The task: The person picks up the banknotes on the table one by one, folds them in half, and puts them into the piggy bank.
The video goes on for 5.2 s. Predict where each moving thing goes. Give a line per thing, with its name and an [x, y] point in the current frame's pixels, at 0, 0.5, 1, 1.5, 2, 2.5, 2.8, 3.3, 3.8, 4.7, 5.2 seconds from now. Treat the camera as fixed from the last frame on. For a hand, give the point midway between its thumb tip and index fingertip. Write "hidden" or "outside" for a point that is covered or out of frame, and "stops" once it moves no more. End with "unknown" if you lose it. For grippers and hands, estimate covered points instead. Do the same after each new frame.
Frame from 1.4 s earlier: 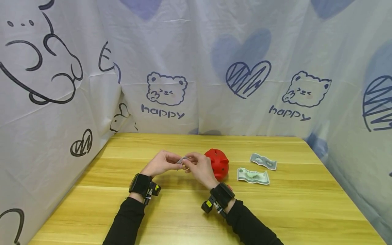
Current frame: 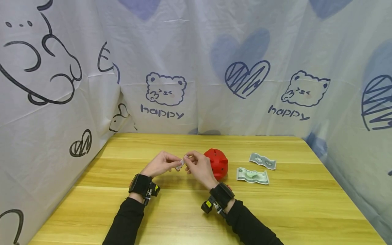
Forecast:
purple banknote: [181, 163] [183, 163] [183, 163] [184, 162] [185, 162] [186, 161] [186, 161] [187, 160] [187, 159] stops

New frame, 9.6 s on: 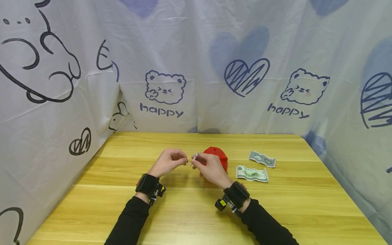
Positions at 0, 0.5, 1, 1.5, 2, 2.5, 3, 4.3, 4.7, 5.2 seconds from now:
purple banknote: [195, 159] [196, 159] [197, 158] [200, 156] [204, 152] [210, 148] [218, 142] [219, 145] stops
left hand: [187, 158] [188, 157] [189, 154] [192, 154] [197, 154] [202, 155] [206, 155] [210, 155] stops
right hand: [190, 160] [192, 161] [193, 159] [196, 156] [200, 153] [206, 149] [213, 143] [214, 147] [213, 148] [212, 149]

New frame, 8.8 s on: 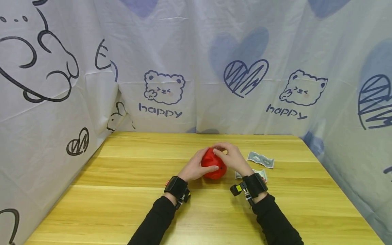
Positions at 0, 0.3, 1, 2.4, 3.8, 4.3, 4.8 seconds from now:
right hand: [210, 148] [211, 147] [211, 147] [212, 149] [211, 148] [216, 147] [226, 154]

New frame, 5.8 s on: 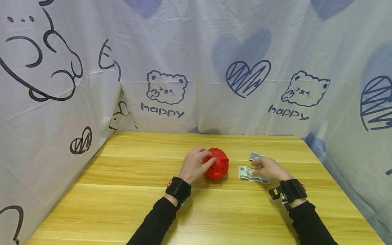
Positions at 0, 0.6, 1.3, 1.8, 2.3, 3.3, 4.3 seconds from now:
left hand: [212, 157] [218, 160] [228, 168] [235, 173] [239, 176] [244, 175] [245, 170]
right hand: [247, 167] [249, 168] [249, 170] [250, 172] [251, 175] [250, 169] [248, 167]

